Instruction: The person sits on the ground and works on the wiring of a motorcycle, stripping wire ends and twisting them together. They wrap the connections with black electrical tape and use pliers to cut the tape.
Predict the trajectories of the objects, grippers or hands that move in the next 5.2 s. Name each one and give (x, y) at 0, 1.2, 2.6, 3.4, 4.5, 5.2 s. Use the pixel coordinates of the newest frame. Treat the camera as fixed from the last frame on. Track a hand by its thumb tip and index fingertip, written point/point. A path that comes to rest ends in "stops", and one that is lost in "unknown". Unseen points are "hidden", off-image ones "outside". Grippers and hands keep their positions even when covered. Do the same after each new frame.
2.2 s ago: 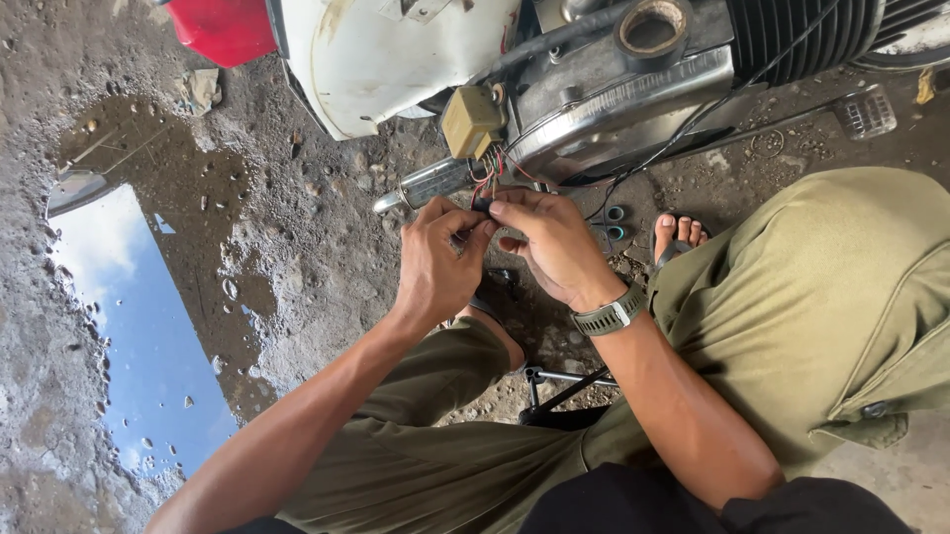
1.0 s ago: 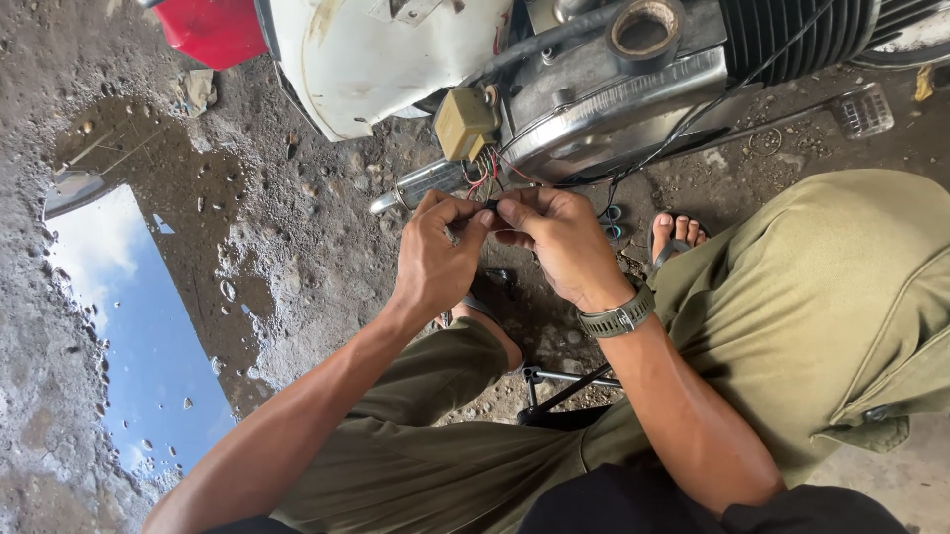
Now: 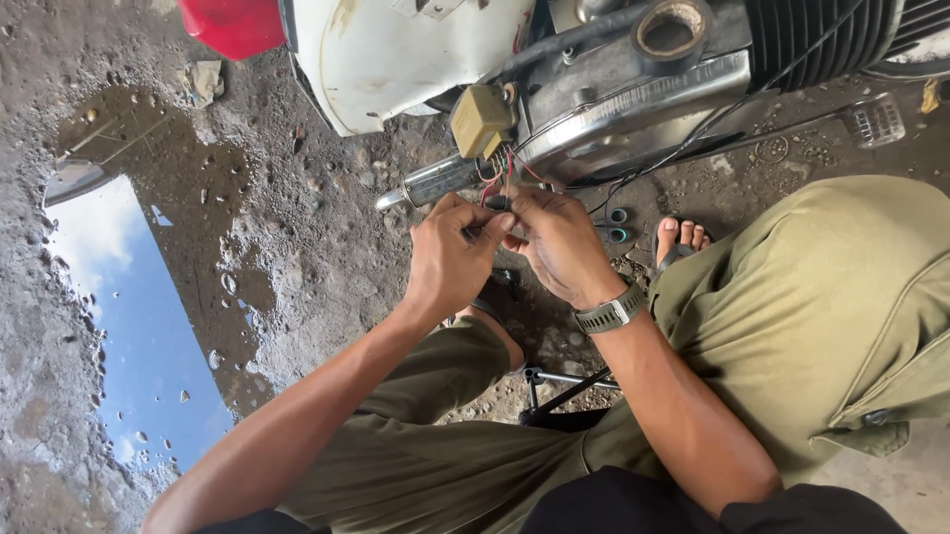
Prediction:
right hand: (508, 192)/(491, 196) (514, 205)/(508, 206) (511, 204)/(498, 204) (503, 202)/(491, 194) (497, 199)/(496, 194) (499, 197)/(498, 204)

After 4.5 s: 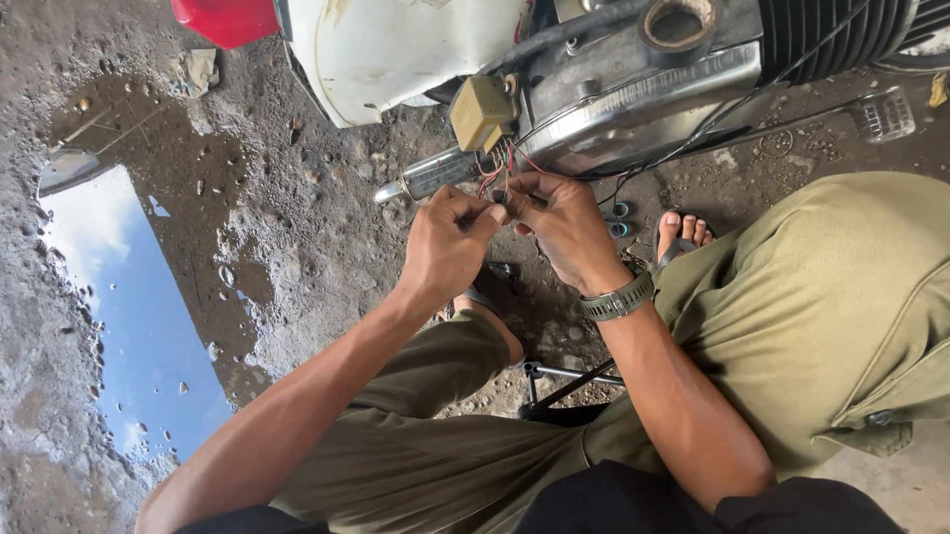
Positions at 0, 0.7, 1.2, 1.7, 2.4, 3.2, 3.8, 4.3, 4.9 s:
red and multicolored wire bundle: (497, 181) (499, 180) (500, 176) (501, 179) (509, 178) (494, 197) (498, 199) (503, 203) (505, 205)
left hand: (496, 213)/(499, 218) (499, 219)/(496, 220) (497, 216)/(499, 211) (498, 216)/(503, 213) (505, 217)/(511, 212) (462, 208)/(473, 205) (484, 228)/(491, 222) stops
right hand: (497, 193)/(496, 188) (499, 192)/(499, 199) (505, 188)/(496, 198) (509, 187)/(498, 188) (528, 188)/(512, 195) (532, 197)/(500, 194) (517, 204)/(500, 221) (524, 217)/(502, 242) (521, 231)/(500, 225)

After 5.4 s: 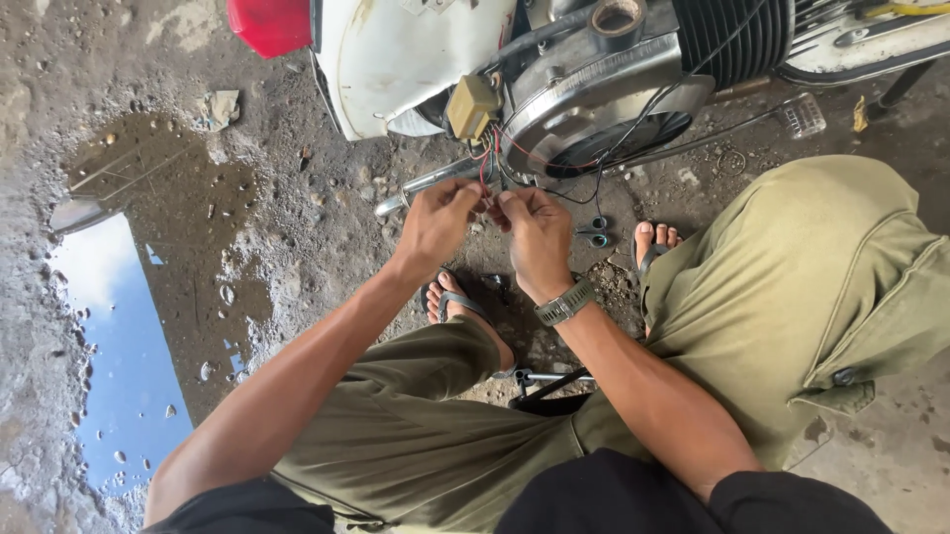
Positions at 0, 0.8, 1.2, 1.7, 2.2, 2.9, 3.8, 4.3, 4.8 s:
left hand: (476, 189)/(485, 198) (503, 176)/(504, 194) (454, 132)/(480, 178) (372, 170)/(413, 161) (487, 185)/(493, 180) (495, 189)/(496, 180) (510, 200)/(504, 181) stops
right hand: (504, 196)/(495, 205) (503, 196)/(490, 210) (521, 234)/(511, 262) (582, 190)/(565, 206) (610, 169)/(598, 171) (678, 152)/(666, 152) (595, 226)/(598, 213) (580, 226)/(579, 216) (568, 216)/(567, 208)

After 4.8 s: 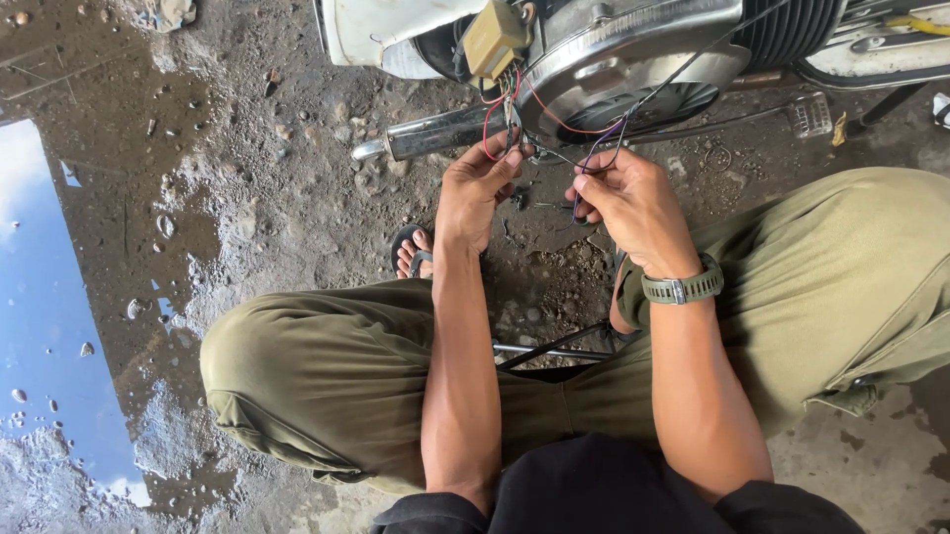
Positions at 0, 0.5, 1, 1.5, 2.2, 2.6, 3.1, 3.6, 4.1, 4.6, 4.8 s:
black scissors with teal-lined handles: (567, 206) (567, 206) (567, 206) hidden hidden hidden (647, 273) (603, 145) (588, 147) (581, 151) (592, 148)
purple and black wire pair: (591, 160) (620, 140) (635, 127) (575, 168) (529, 147) (533, 150) (536, 149) (546, 143) stops
left hand: (521, 154)/(514, 134) (518, 153)/(512, 136) (527, 175)/(538, 163) (556, 179)/(555, 174) (527, 165)/(521, 160) (518, 161)/(510, 153) (514, 154)/(529, 157) (516, 138)/(541, 129) (524, 149)/(546, 134) (531, 151)/(547, 130) (514, 169)/(528, 157)
right hand: (577, 183)/(576, 174) (601, 156)/(602, 150) (611, 146)/(615, 146) (562, 199)/(564, 181) (569, 207)/(563, 172) (575, 260)/(573, 253) (652, 288)/(637, 280) (602, 178)/(573, 132) (578, 184)/(573, 144) (580, 187)/(572, 145) (586, 178)/(582, 143)

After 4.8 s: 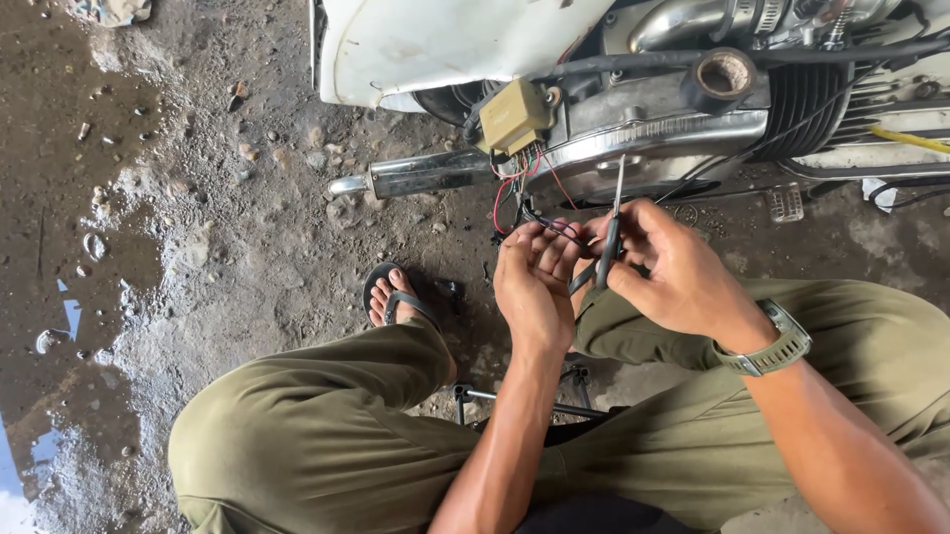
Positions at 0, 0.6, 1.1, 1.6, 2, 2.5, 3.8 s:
black scissors with teal-lined handles: (612, 237) (633, 223) (633, 235) (609, 259) (617, 264) (625, 262) (639, 266)
purple and black wire pair: (560, 230) (569, 232) (547, 234) (549, 228) (569, 246) (576, 233) (620, 224)
left hand: (522, 240)/(536, 229) (580, 240)/(571, 220) (549, 239)/(552, 235) (539, 228)/(537, 222) (553, 225)/(540, 219) (563, 223)/(557, 213) (615, 245)/(614, 231)
right hand: (606, 269)/(602, 232) (609, 265)/(615, 239) (631, 278)/(602, 240) (611, 300)/(600, 237) (598, 313)/(605, 250) (608, 312)/(615, 245) (634, 312)/(629, 257)

